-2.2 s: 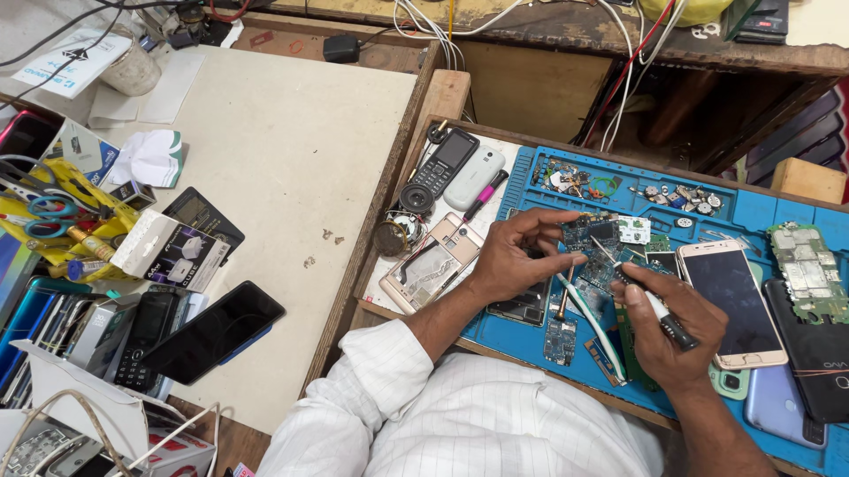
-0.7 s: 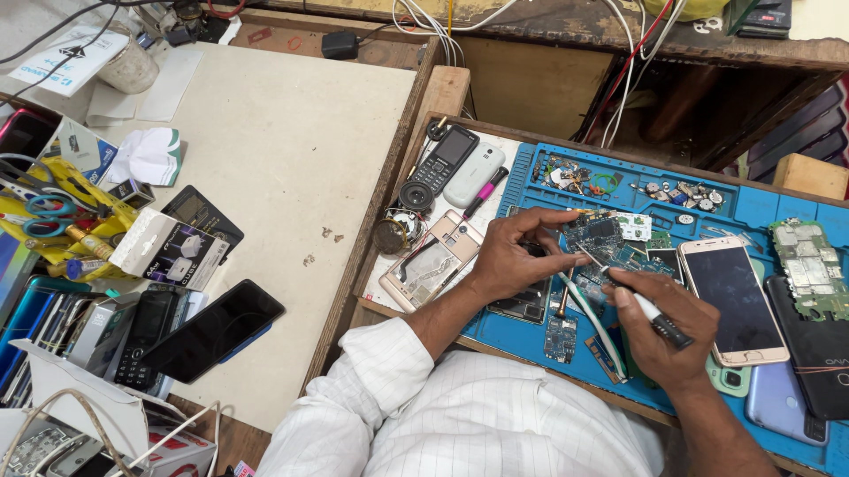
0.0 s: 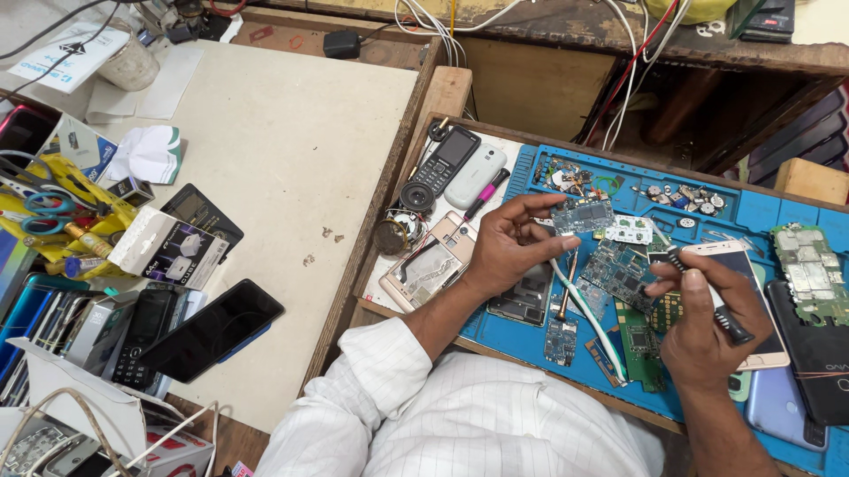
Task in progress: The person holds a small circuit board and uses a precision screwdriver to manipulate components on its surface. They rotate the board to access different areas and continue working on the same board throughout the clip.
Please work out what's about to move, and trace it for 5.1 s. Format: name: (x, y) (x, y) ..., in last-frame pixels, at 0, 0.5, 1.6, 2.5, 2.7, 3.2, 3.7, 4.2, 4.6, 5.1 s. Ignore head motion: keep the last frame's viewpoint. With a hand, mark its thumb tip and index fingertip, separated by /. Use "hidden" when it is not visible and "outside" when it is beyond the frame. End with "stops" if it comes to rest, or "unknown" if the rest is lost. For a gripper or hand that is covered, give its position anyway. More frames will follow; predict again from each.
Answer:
small dark blue circuit board: (582, 216) (592, 246) (595, 257) (598, 264) (603, 263) (606, 266) (601, 254) (598, 243) (589, 220) (588, 207)
black and white precision screwdriver: (698, 282) (670, 272) (663, 280) (675, 284) (680, 278) (680, 271) (675, 272) (661, 263) (652, 260) (680, 279)
left hand: (569, 244)/(564, 199) (572, 265)/(582, 218) (568, 274)/(587, 224) (574, 284)/(583, 240) (584, 288)/(587, 244) (591, 288)/(591, 253) (588, 282)/(581, 238) (584, 273)/(580, 226) (580, 250)/(569, 206) (576, 238)/(570, 189)
right hand: (693, 272)/(683, 261) (621, 290)/(648, 257) (612, 293)/(638, 263) (630, 280)/(649, 275) (640, 277)/(658, 271) (651, 272)/(665, 262) (641, 272)/(658, 256) (625, 278)/(646, 252) (614, 285)/(635, 245) (682, 278)/(656, 264)

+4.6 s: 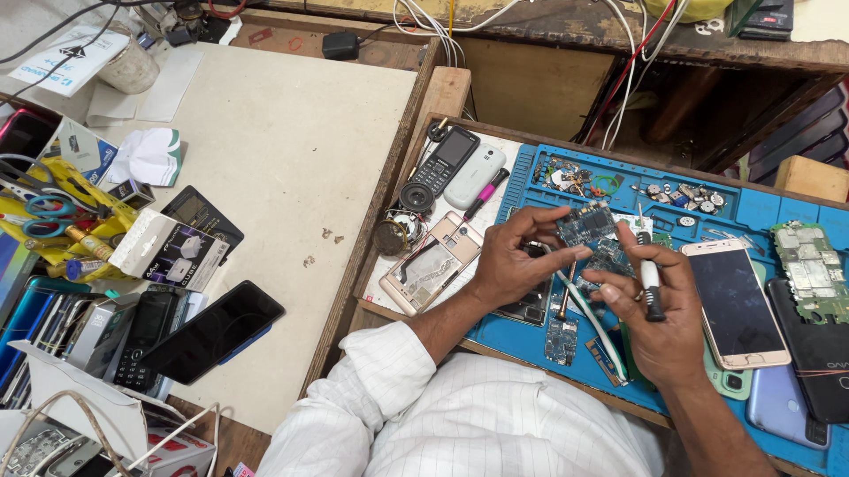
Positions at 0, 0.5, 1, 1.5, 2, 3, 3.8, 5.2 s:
small dark blue circuit board: (586, 227) (585, 214) (580, 245) (573, 246) (566, 243) (560, 248) (567, 258) (574, 262)
black and white precision screwdriver: (649, 266) (676, 285) (627, 305) (618, 312) (607, 315) (623, 313) (673, 310) (668, 338)
left hand: (577, 256)/(567, 213) (574, 244)/(568, 196) (563, 271)/(566, 221) (554, 274)/(556, 225) (552, 270)/(550, 225) (551, 278)/(539, 245) (549, 276)/(551, 234) (568, 287)/(566, 236)
right hand: (612, 291)/(631, 252) (678, 285)/(652, 270) (614, 300)/(615, 283) (606, 304)/(605, 289) (595, 308)/(597, 295) (611, 304)/(609, 292) (658, 305)/(654, 287) (656, 340)/(652, 303)

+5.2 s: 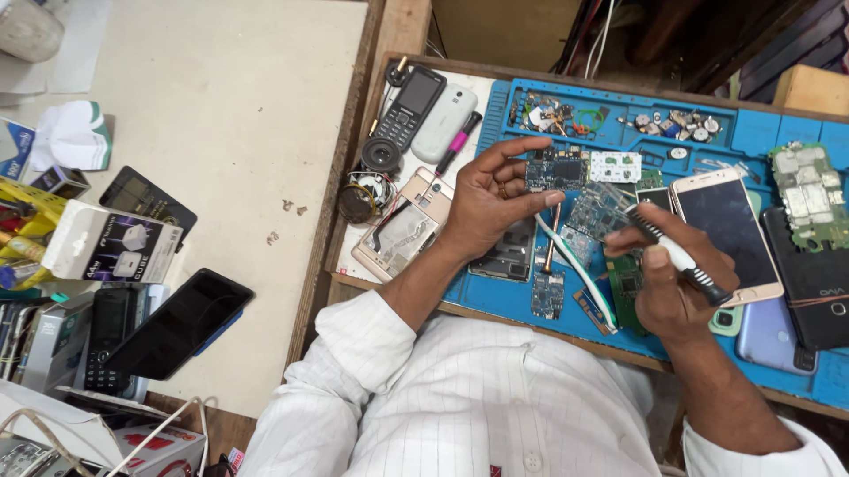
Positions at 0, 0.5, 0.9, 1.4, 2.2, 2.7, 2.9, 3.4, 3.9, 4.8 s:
small dark blue circuit board: (557, 172) (564, 190) (553, 178) (556, 178) (556, 180) (562, 183) (559, 183) (553, 182) (553, 179) (565, 196)
black and white precision screwdriver: (666, 244) (633, 248) (613, 251) (652, 243) (643, 254) (658, 252) (651, 253) (645, 250) (648, 249) (621, 258)
left hand: (552, 202)/(547, 142) (559, 219)/(558, 160) (552, 207)/(542, 155) (555, 204)/(547, 152) (555, 207)/(547, 155) (560, 211)/(550, 160) (556, 211)/(546, 160) (554, 207)/(542, 157) (551, 205)/(541, 154) (560, 228)/(556, 175)
right hand: (653, 247)/(647, 207) (614, 243)/(619, 218) (596, 247)/(598, 223) (639, 233)/(633, 215) (628, 247)/(628, 226) (641, 244)/(637, 224) (636, 243)/(635, 225) (630, 241)/(626, 222) (635, 239)/(631, 221) (607, 253)/(604, 237)

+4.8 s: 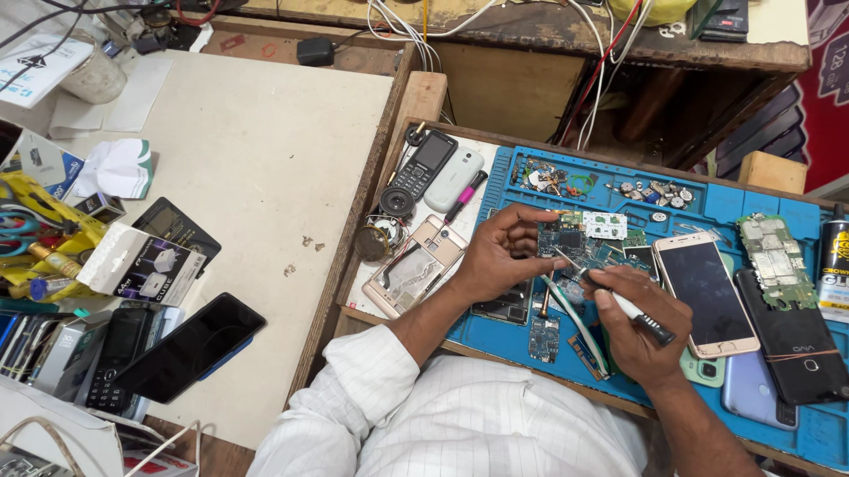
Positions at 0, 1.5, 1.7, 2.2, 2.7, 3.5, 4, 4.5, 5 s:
small dark blue circuit board: (562, 240) (567, 255) (563, 249) (557, 244) (565, 255) (564, 250) (551, 227) stops
black and white precision screwdriver: (614, 297) (621, 301) (625, 300) (626, 299) (617, 305) (617, 298) (639, 292) (632, 291) (644, 291)
left hand: (558, 268)/(554, 220) (559, 279)/(563, 235) (555, 275)/(559, 229) (551, 271)/(553, 225) (558, 282)/(562, 236) (557, 277)/(563, 230) (544, 250)/(543, 200) (545, 250)/(541, 200) (552, 249)/(543, 203)
right hand: (601, 292)/(598, 277) (609, 296)/(601, 280) (612, 292)/(603, 276) (613, 291)/(606, 275) (604, 300)/(598, 282) (606, 295)/(597, 277) (629, 285)/(622, 269) (618, 288)/(617, 265) (629, 285)/(628, 263)

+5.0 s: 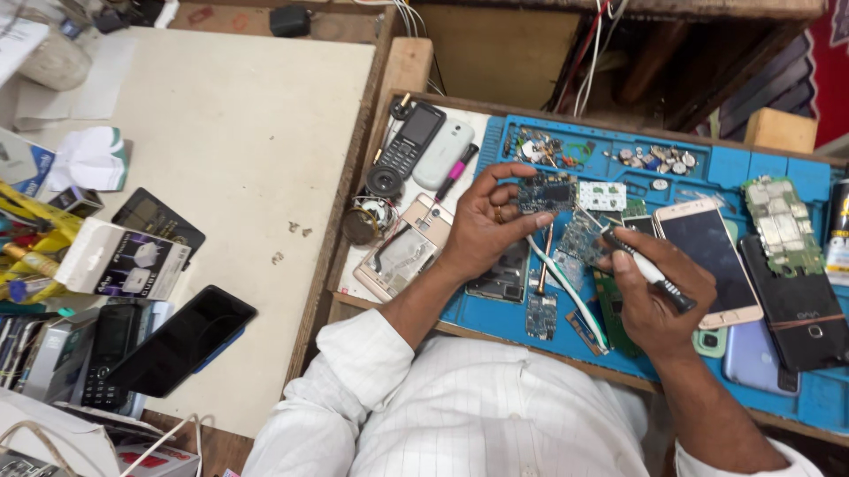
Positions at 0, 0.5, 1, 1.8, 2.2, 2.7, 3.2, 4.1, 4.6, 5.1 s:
small dark blue circuit board: (547, 193) (553, 195) (551, 189) (564, 202) (565, 207) (564, 206) (557, 192) (556, 188) (558, 192) (551, 184)
black and white precision screwdriver: (637, 260) (636, 257) (636, 260) (639, 257) (632, 258) (642, 253) (647, 249) (654, 248) (637, 253) (655, 246)
left hand: (543, 220)/(532, 172) (549, 221)/(539, 176) (549, 213)/(534, 172) (559, 231)/(550, 186) (558, 237)/(554, 190) (558, 233)/(552, 187) (554, 220)/(548, 172) (551, 213)/(544, 165) (553, 219)/(550, 170) (545, 209)/(538, 163)
right hand: (621, 254)/(620, 231) (620, 251)/(620, 231) (618, 250)/(617, 238) (628, 253)/(622, 235) (620, 253)/(612, 236) (630, 245)/(623, 233) (636, 240)/(629, 227) (641, 240)/(634, 225) (623, 247)/(616, 230) (641, 236)/(635, 222)

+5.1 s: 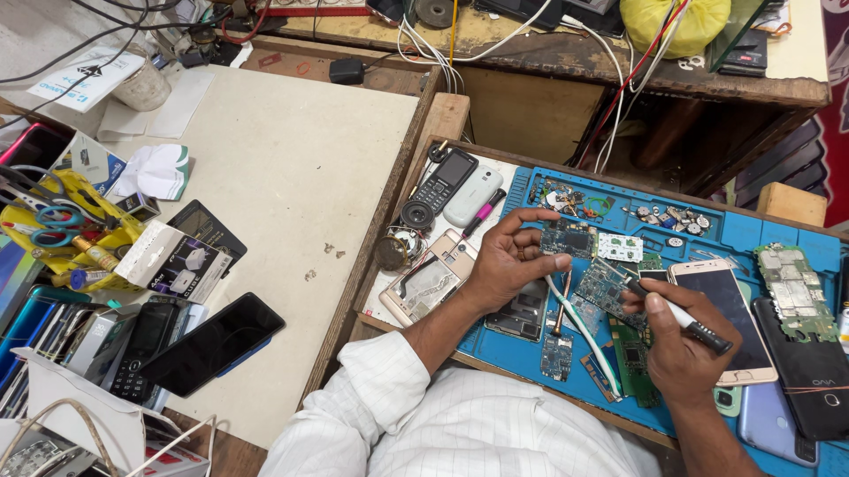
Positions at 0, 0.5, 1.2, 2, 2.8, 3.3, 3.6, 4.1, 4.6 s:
small dark blue circuit board: (568, 238) (571, 245) (579, 260) (576, 257) (587, 279) stops
black and white precision screwdriver: (667, 307) (664, 308) (642, 309) (640, 317) (652, 300) (660, 297) stops
left hand: (561, 261)/(557, 218) (564, 270)/(563, 222) (573, 288)/(575, 243) (568, 285)/(568, 236) (567, 297)/(579, 252) stops
right hand: (654, 296)/(648, 282) (650, 300)/(646, 285) (631, 304)/(628, 288) (631, 313)/(623, 296) (602, 314)/(626, 281) (605, 313)/(634, 279) (607, 310)/(633, 284) (610, 308)/(633, 284) (613, 305)/(634, 282)

